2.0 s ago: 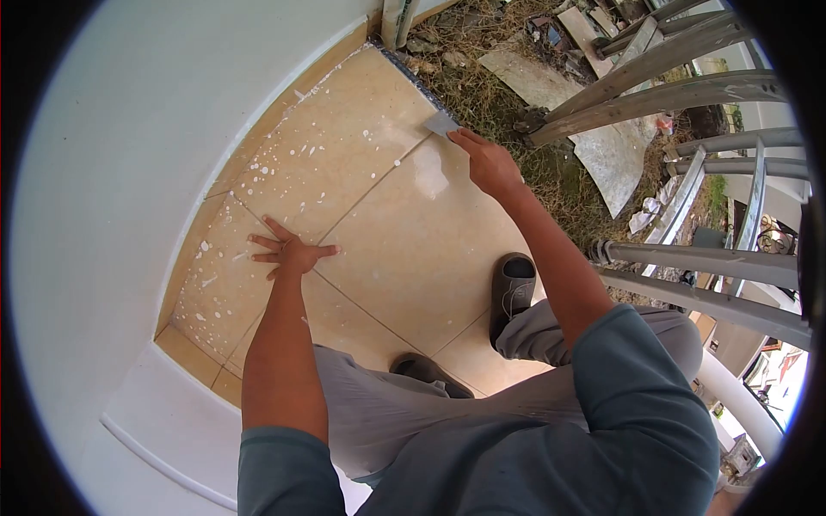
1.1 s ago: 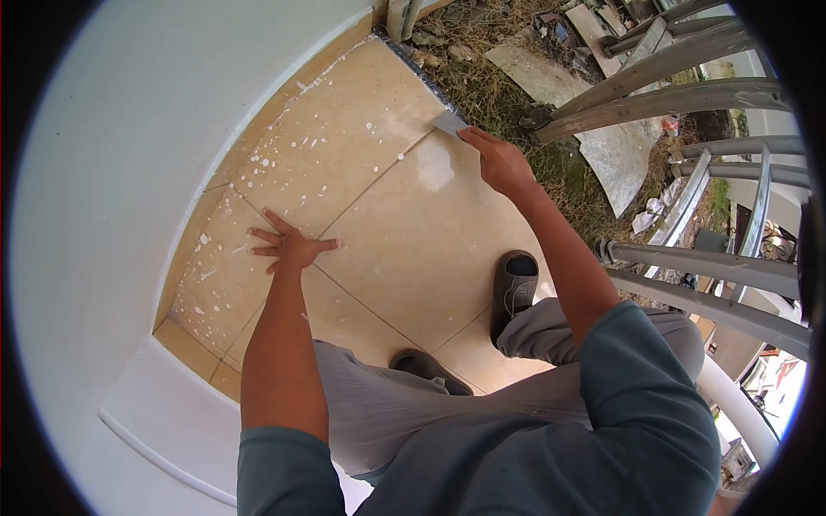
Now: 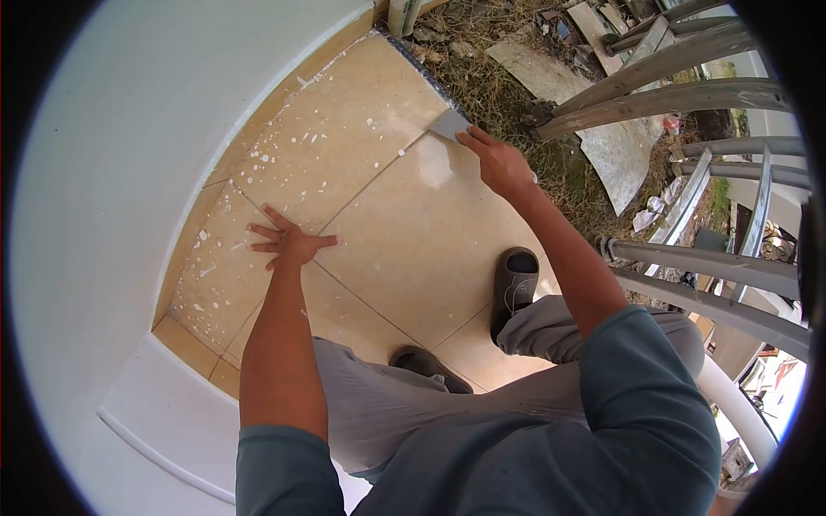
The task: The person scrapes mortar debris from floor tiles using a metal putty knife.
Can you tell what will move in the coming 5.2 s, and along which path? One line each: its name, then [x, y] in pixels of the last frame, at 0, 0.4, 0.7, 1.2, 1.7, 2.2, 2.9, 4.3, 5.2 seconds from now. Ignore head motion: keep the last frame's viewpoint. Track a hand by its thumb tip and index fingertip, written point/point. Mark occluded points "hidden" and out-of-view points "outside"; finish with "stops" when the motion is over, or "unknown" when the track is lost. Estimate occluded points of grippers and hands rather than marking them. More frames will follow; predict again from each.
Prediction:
metal putty knife: [462, 133] [471, 137] [470, 131] [466, 123] [464, 122] [456, 122] [448, 128] [454, 127] [423, 181]
right hand: [487, 156]/[460, 133] [487, 158]/[471, 135] [486, 151]/[469, 132] [474, 134]/[461, 117] [465, 129]/[462, 125] [458, 137]/[456, 129] [449, 143]/[446, 130] [455, 148]/[457, 130] [437, 204]/[422, 181]

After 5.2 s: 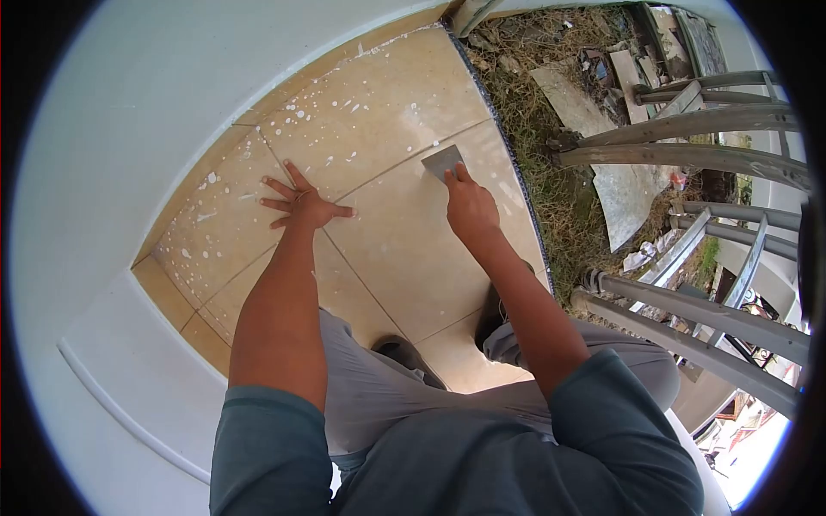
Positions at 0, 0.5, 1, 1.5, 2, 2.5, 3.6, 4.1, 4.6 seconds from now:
metal putty knife: [453, 174] [448, 160] [436, 177] [435, 178] [426, 166] [431, 142] [441, 137] [390, 126] [381, 140]
right hand: [461, 199]/[451, 174] [456, 190]/[447, 161] [437, 197]/[433, 172] [435, 206]/[434, 180] [427, 195]/[425, 167] [432, 166]/[431, 150] [449, 159]/[441, 135] [399, 144]/[391, 127] [382, 152]/[377, 138]

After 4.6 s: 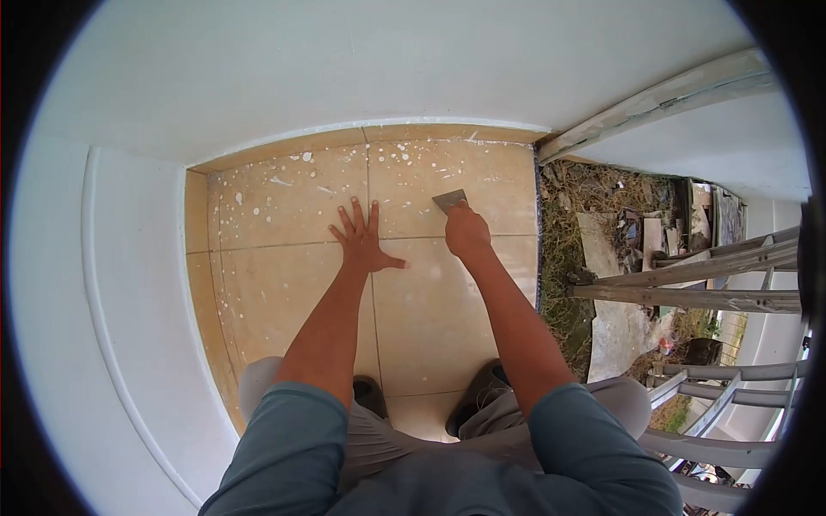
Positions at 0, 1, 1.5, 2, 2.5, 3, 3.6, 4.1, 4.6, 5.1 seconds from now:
metal putty knife: [456, 210] [447, 177] [483, 180] [481, 156] [501, 165] [505, 138] [494, 142] [489, 136] [479, 134] [461, 132]
left hand: [402, 267]/[372, 200] [404, 237]/[373, 201] stops
right hand: [453, 219]/[452, 207] [447, 195]/[447, 188] [482, 188]/[484, 185] [480, 175]/[477, 163] [515, 183]/[504, 165] [520, 149]/[512, 143] [512, 150]/[505, 147] [501, 144]/[494, 140] [494, 144]/[494, 141] [476, 135]/[479, 132]

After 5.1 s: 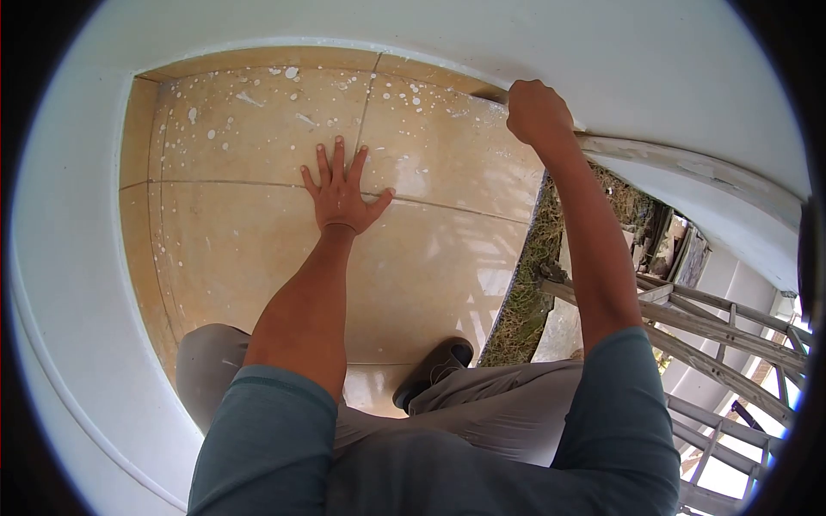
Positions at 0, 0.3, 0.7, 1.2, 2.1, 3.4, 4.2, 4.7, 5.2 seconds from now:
metal putty knife: [503, 101] [500, 101] [506, 103] [511, 106] [509, 106] [522, 108] [492, 96] [475, 95] [461, 84]
right hand: [521, 111]/[523, 108] [522, 116]/[522, 112] [528, 114]/[528, 111] [530, 121]/[526, 119] [528, 122]/[523, 117] [541, 119]/[539, 120] [519, 110]/[518, 110] [495, 104]/[493, 104] [484, 92]/[481, 92]

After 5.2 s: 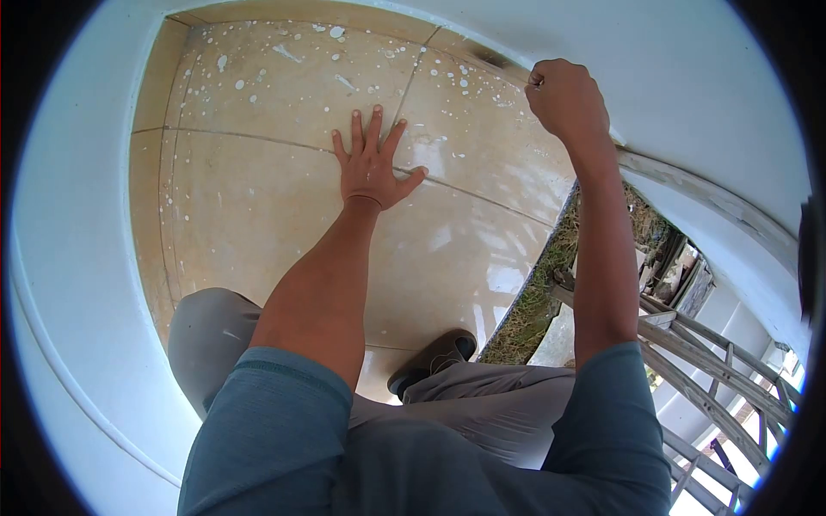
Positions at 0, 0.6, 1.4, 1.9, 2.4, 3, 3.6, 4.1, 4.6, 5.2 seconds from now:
metal putty knife: [519, 75] [525, 75] [492, 59] [478, 52] [477, 53] [456, 148] [456, 134] [575, 168] [574, 181] [599, 176]
right hand: [541, 88]/[538, 87] [547, 80]/[544, 83] [520, 70]/[519, 73] [494, 73]/[497, 72] [504, 75]/[506, 73] [458, 159]/[454, 150] [452, 170]/[459, 144] [582, 191]/[580, 173] [579, 206]/[583, 185] [600, 188]/[596, 185]

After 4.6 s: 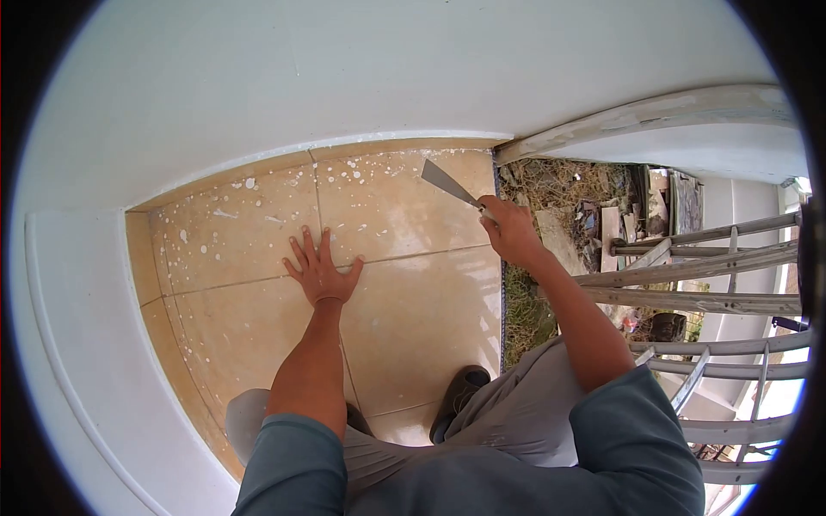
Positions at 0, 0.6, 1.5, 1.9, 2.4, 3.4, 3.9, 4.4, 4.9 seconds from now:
metal putty knife: [472, 201] [505, 178] [432, 217] [445, 182] [366, 166] [436, 155] [471, 157] [477, 156] [493, 158]
left hand: [358, 260]/[327, 229] [360, 260]/[328, 231] [420, 253]/[380, 189] [391, 198]/[381, 154] [264, 259]/[244, 224] [309, 234]/[291, 207] [312, 235]/[293, 205] [336, 243]/[317, 209] [306, 253]/[291, 218]
right hand: [489, 218]/[483, 200] [510, 188]/[509, 187] [434, 213]/[420, 224] [460, 176]/[437, 173] [364, 165]/[352, 165] [431, 154]/[419, 157] [467, 154]/[457, 157] [474, 155]/[462, 157] [493, 154]/[481, 158]

